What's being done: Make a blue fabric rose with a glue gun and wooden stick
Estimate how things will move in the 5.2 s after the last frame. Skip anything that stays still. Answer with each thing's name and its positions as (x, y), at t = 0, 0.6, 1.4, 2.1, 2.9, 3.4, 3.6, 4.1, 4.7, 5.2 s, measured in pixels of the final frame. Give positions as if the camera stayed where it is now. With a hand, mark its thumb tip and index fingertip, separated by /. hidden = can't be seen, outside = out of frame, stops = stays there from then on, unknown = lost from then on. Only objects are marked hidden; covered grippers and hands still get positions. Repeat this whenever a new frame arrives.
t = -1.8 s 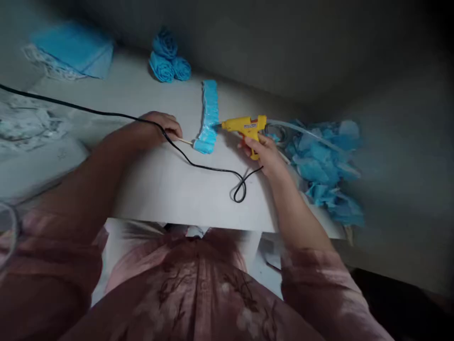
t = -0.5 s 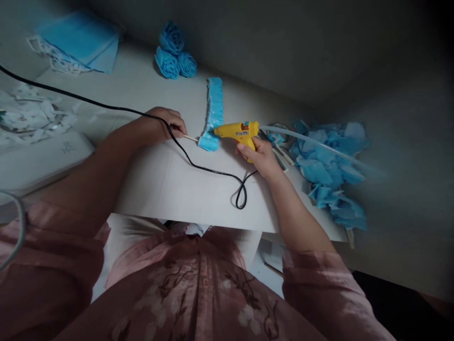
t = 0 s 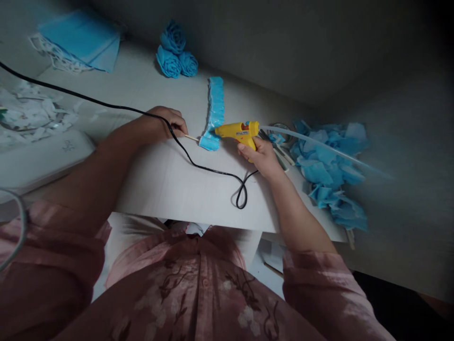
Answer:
yellow glue gun: (243, 133) (242, 133) (245, 133) (248, 134) (258, 125) (256, 125) (255, 125) (257, 124) (249, 130) (245, 131)
right hand: (238, 143)/(240, 150) (235, 145)/(238, 149) (238, 145)/(242, 149) (240, 147)/(245, 150) (252, 135)/(245, 135) (250, 134)/(243, 134) (251, 134)/(243, 133) (251, 131)/(242, 133) (243, 140)/(239, 141) (242, 140)/(238, 148)

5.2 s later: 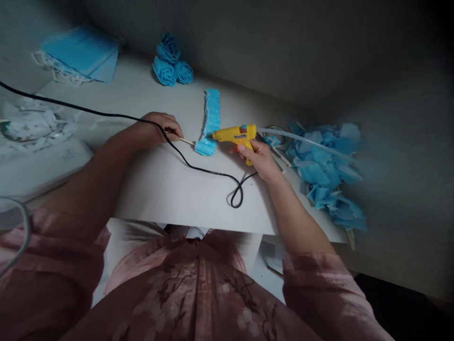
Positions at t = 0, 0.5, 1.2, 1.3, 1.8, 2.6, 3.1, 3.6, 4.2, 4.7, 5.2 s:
right hand: (236, 144)/(234, 151) (234, 146)/(230, 152) (233, 146)/(232, 155) (233, 146)/(232, 155) (234, 146)/(237, 155) (236, 149)/(240, 156) (244, 138)/(241, 148) (238, 142)/(236, 153) (233, 142)/(234, 152) (234, 144)/(237, 153) (237, 144)/(241, 153)

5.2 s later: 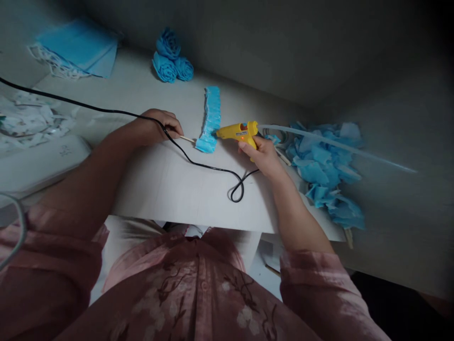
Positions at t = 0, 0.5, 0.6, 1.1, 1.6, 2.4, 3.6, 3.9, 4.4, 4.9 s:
yellow glue gun: (243, 133) (245, 131) (242, 132) (239, 132) (239, 132) (244, 134) (252, 127) stops
right hand: (237, 142)/(241, 152) (241, 138)/(240, 149) (239, 140)/(237, 150) (234, 141)/(237, 152) (232, 142)/(238, 151) (237, 143)/(244, 152) (248, 131)/(241, 136) stops

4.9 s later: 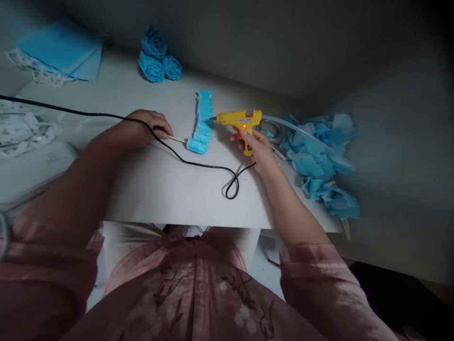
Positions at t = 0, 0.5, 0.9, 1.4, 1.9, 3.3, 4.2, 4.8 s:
yellow glue gun: (243, 122) (236, 127) (232, 130) (231, 130) (231, 130) (232, 130) (235, 132) (238, 127)
right hand: (239, 126)/(233, 132) (234, 133)/(231, 144) (231, 137)/(229, 149) (229, 138)/(229, 150) (228, 138)/(230, 150) (227, 139)/(233, 150) (231, 142)/(237, 150) (234, 130)/(230, 139)

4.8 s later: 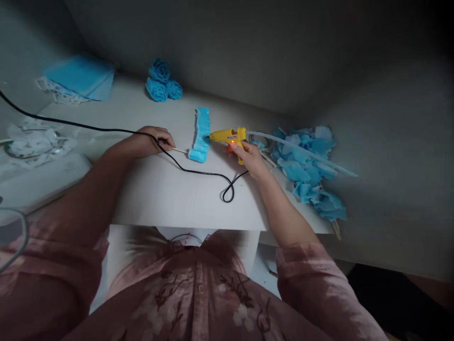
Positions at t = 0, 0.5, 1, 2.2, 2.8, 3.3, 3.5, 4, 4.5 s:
yellow glue gun: (233, 138) (228, 140) (226, 140) (229, 139) (235, 139) (238, 136) (239, 134) stops
right hand: (230, 141)/(226, 149) (225, 144)/(225, 154) (223, 145)/(223, 155) (226, 144)/(229, 156) (232, 145)/(232, 154) (237, 137)/(230, 143) (237, 137)/(231, 144) stops

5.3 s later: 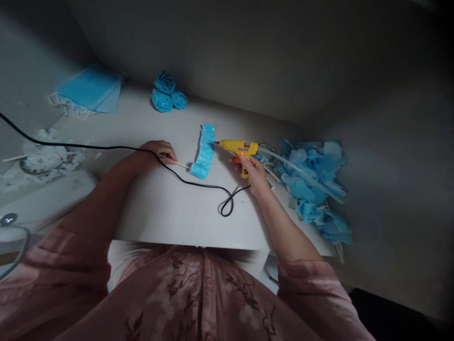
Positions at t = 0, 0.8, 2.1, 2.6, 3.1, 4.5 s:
yellow glue gun: (242, 151) (236, 154) stops
right hand: (240, 153)/(233, 157) (230, 162)/(227, 161) stops

